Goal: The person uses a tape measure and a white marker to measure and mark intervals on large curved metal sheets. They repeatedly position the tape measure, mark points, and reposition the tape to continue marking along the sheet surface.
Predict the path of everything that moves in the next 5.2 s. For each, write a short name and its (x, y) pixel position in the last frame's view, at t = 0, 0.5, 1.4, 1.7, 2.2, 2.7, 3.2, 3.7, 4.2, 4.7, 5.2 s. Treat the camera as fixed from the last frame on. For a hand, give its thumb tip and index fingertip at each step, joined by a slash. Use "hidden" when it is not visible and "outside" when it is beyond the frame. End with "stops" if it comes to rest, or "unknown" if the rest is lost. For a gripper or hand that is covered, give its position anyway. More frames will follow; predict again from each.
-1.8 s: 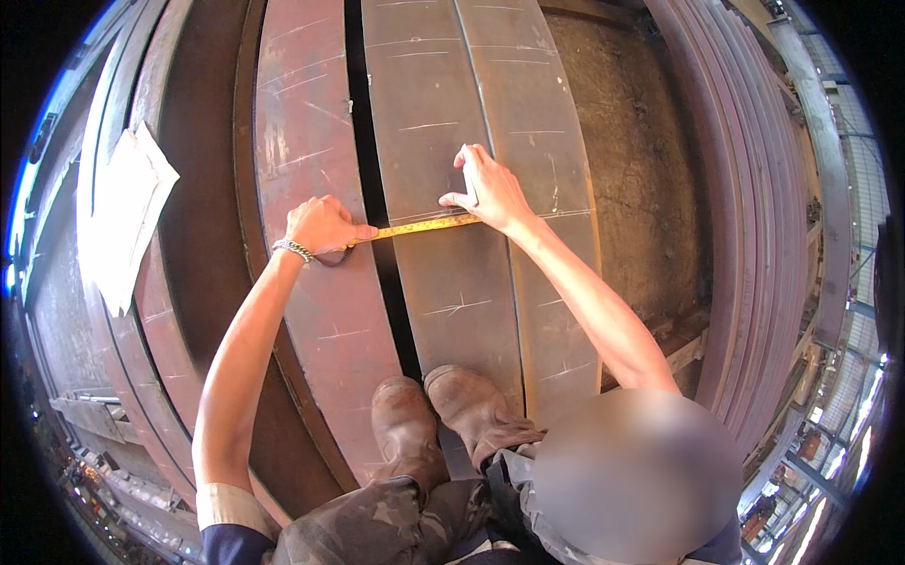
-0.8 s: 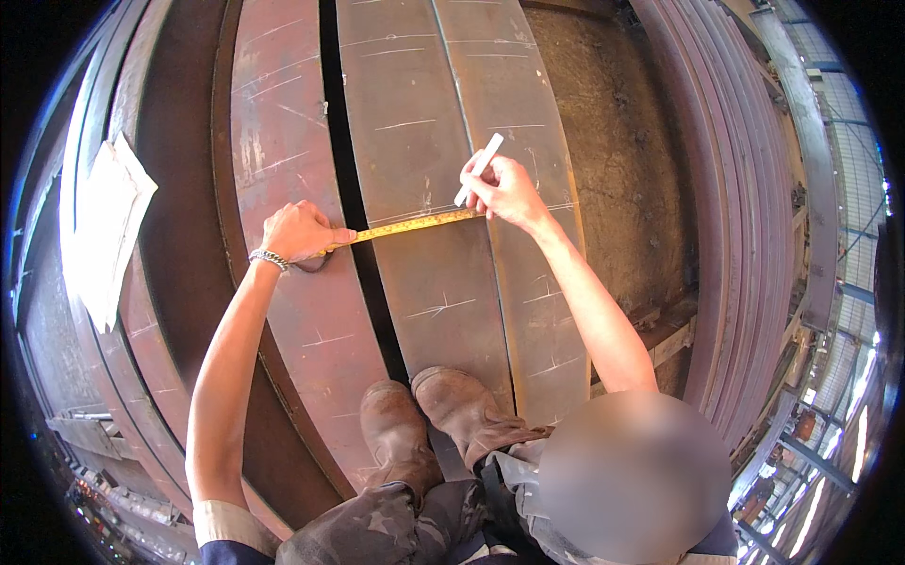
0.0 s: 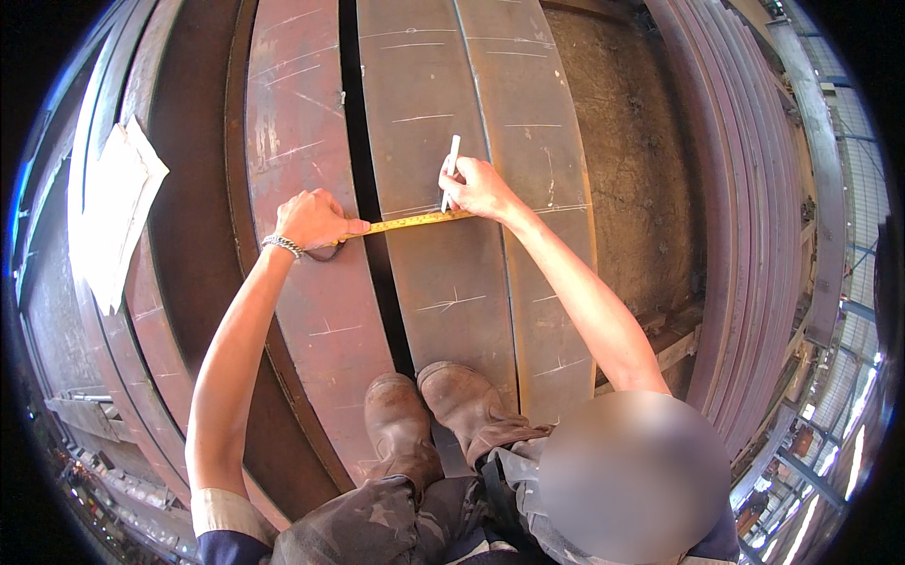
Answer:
white marker stick: (450, 174) (447, 176) (579, 171) (586, 176) (588, 176) (574, 168) (489, 159) (486, 167) (486, 166) (505, 144) (438, 149)
right hand: (441, 180)/(443, 183) (438, 186)/(443, 184) (574, 162)/(569, 163) (589, 169)/(581, 159) (591, 169)/(585, 159) (574, 161)/(561, 158) (480, 154)/(482, 168) (477, 167)/(481, 171) (477, 170)/(482, 171) (489, 145)/(495, 144) (427, 146)/(425, 158)

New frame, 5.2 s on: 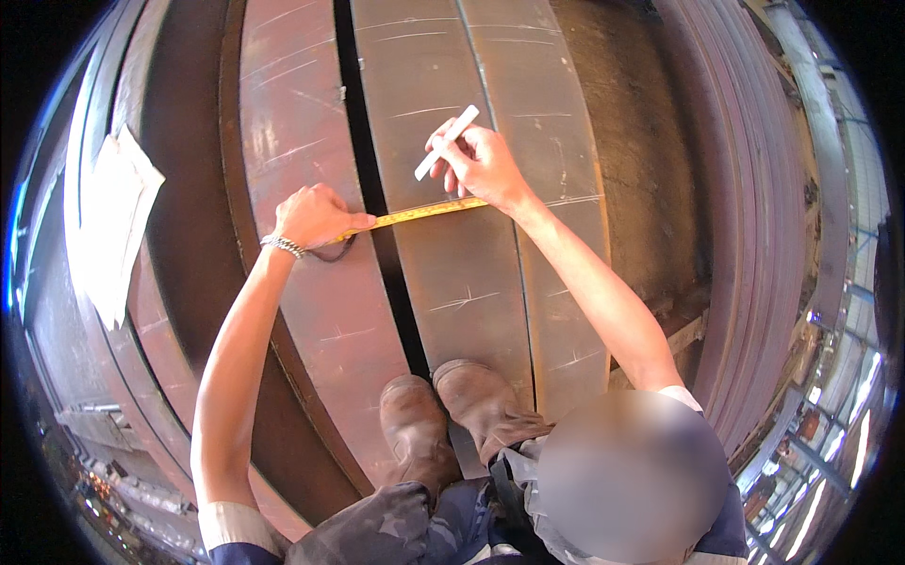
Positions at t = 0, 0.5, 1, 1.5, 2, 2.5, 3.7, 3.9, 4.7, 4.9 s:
yellow tape measure: (404, 215) (400, 218) (400, 218) (400, 218) (401, 217) (412, 210) (378, 161) (334, 132) (293, 134) (265, 129)
white marker stick: (447, 143) (414, 171) (418, 169) (415, 170) (445, 144) (628, 174) (630, 319) (630, 317) (638, 200) (627, 183)
left hand: (374, 221)/(335, 230) (376, 221)/(341, 223) (375, 222)/(337, 222) (377, 224)/(336, 221) (377, 224)/(339, 224) (378, 219)/(345, 223) (346, 181)/(324, 189) (301, 160)/(283, 182) (256, 169)/(237, 212) (230, 170)/(216, 207)
right hand: (436, 141)/(434, 153) (404, 172)/(412, 181) (408, 169)/(417, 176) (406, 172)/(414, 177) (430, 140)/(435, 146) (624, 164)/(620, 165) (620, 318)/(628, 318) (623, 320)/(629, 321) (634, 194)/(627, 195) (619, 176)/(614, 176)

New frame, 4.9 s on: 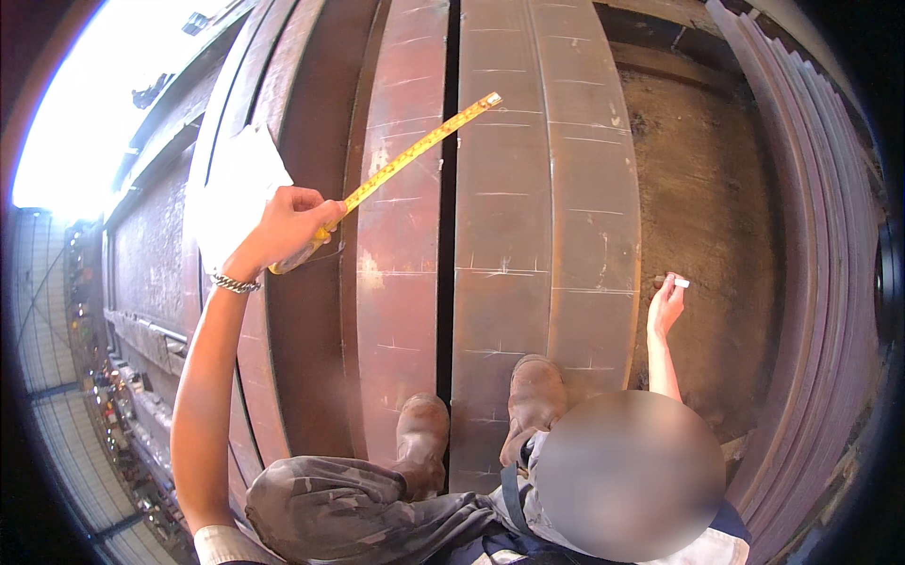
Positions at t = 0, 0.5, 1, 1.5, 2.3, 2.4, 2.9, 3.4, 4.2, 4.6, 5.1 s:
yellow tape measure: (369, 186) (377, 226) (541, 310) (549, 304) (546, 300) stops
white marker stick: (679, 282) (672, 280) (699, 307) (679, 312) (644, 295) (635, 291) (607, 270) (602, 269) (615, 268) (607, 270) (638, 262)
left hand: (341, 209)/(327, 227) (365, 240)/(361, 253) (504, 313)/(492, 310) (514, 303)/(503, 299) (516, 296)/(502, 292) stops
right hand: (672, 274)/(669, 274) (664, 273)/(659, 273) (702, 302)/(693, 297) (684, 306)/(671, 302) (637, 287)/(633, 291) (626, 286)/(623, 289) (596, 276)/(602, 281) (592, 277)/(598, 278) (604, 271)/(606, 275) (596, 277)/(600, 281) (622, 257)/(624, 260)

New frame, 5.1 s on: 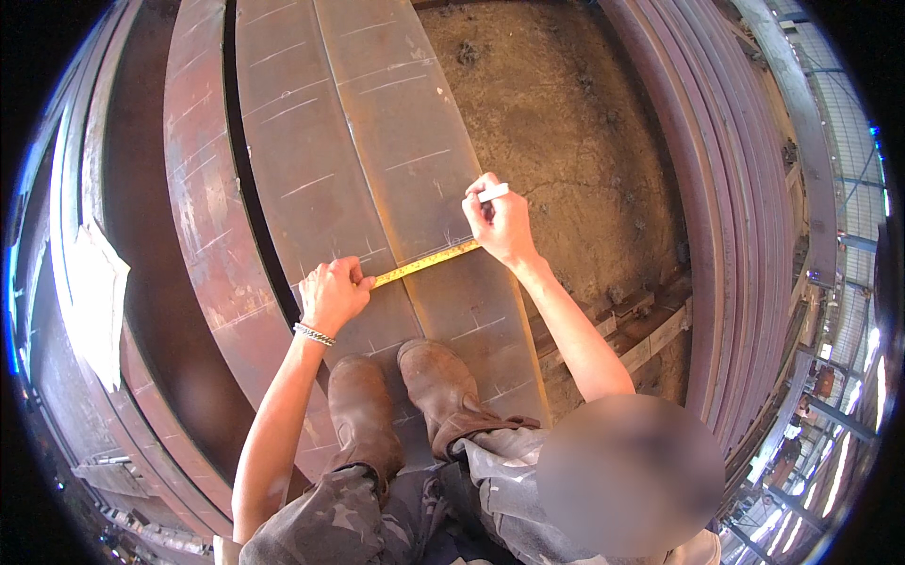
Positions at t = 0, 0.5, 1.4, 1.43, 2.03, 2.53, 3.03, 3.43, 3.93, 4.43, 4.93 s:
white marker stick: (489, 195) (529, 199) (537, 205) (537, 205) (541, 202) (535, 202) (488, 194) (484, 197) (486, 197) (490, 187) (453, 204)
right hand: (468, 197)/(472, 199) (515, 192)/(510, 193) (524, 200)/(516, 199) (525, 201)/(517, 200) (527, 199)/(520, 196) (519, 201)/(515, 203) (479, 202)/(485, 212) (476, 207)/(484, 213) (476, 207)/(485, 213) (482, 194)/(486, 196) (439, 214)/(439, 218)

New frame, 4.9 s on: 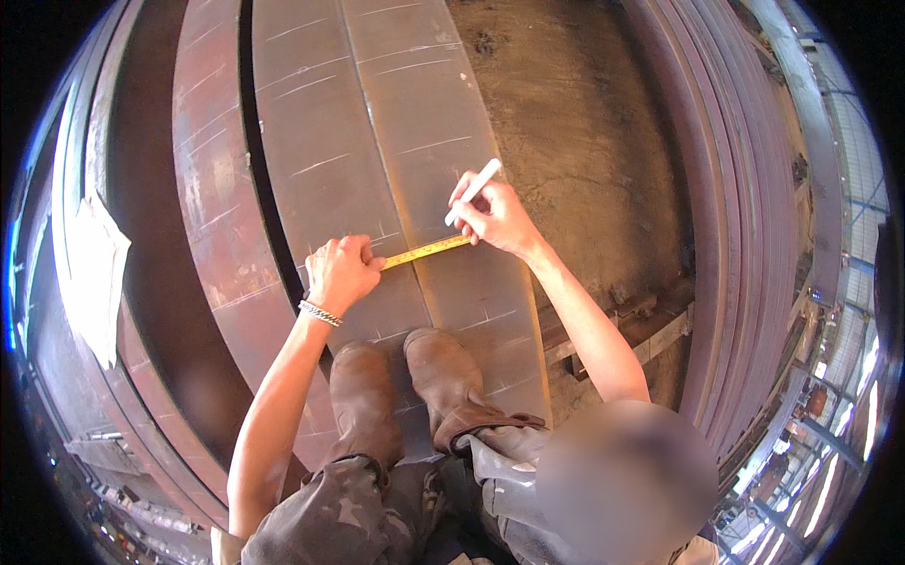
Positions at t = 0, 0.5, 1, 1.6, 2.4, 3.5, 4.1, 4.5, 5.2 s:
yellow tape measure: (410, 256) (412, 256) (411, 256) (412, 256) (411, 255) (402, 168) stops
white marker stick: (472, 192) (435, 210) (435, 211) (434, 211) (478, 176) (557, 152) (470, 116) (449, 115) (461, 89)
left hand: (380, 262)/(363, 263) (383, 264)/(370, 262) (381, 264)/(369, 260) (382, 260)/(367, 262) (382, 260)/(365, 262) (358, 179)/(343, 181) stops
right hand: (457, 201)/(457, 206) (426, 225)/(432, 226) (426, 227)/(433, 227) (426, 227)/(433, 226) (457, 178)/(461, 182) (537, 146)/(536, 147) (455, 124)/(458, 129) (439, 129)/(448, 133) (443, 108)/(449, 110)

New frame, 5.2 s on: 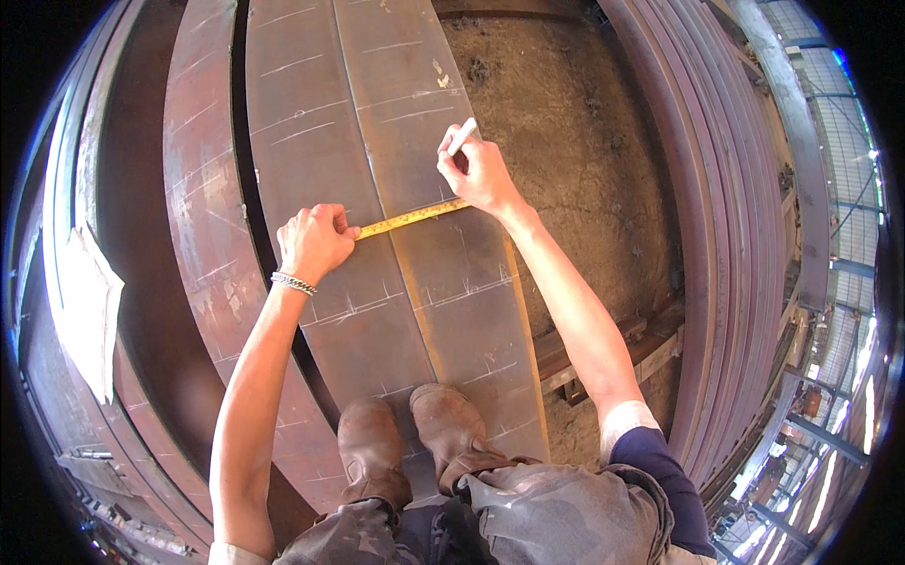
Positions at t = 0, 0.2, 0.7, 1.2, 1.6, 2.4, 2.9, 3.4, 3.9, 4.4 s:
yellow tape measure: (397, 222) (399, 222) (324, 217) (295, 233) (297, 245) (298, 239) (296, 241) (297, 241) (282, 228) (192, 289)
white marker stick: (461, 138) (476, 144) (504, 138) (484, 147) (460, 152) (338, 176) (333, 181) (331, 153) (431, 129) (545, 181)
left hand: (354, 232)/(336, 233) (356, 232)/(338, 233) (275, 233)/(260, 237) (248, 247)/(235, 251) (251, 256)/(239, 258) (254, 255)/(241, 258) (254, 257)/(241, 259) (254, 256)/(241, 258) (239, 254)/(225, 261) (171, 324)/(167, 337)
right hand: (443, 158)/(449, 161) (456, 153)/(460, 157) (478, 143)/(480, 147) (462, 153)/(463, 160) (439, 159)/(441, 166) (325, 192)/(337, 197) (322, 201)/(335, 202) (316, 174)/(321, 169) (408, 135)/(409, 141) (531, 175)/(528, 178)

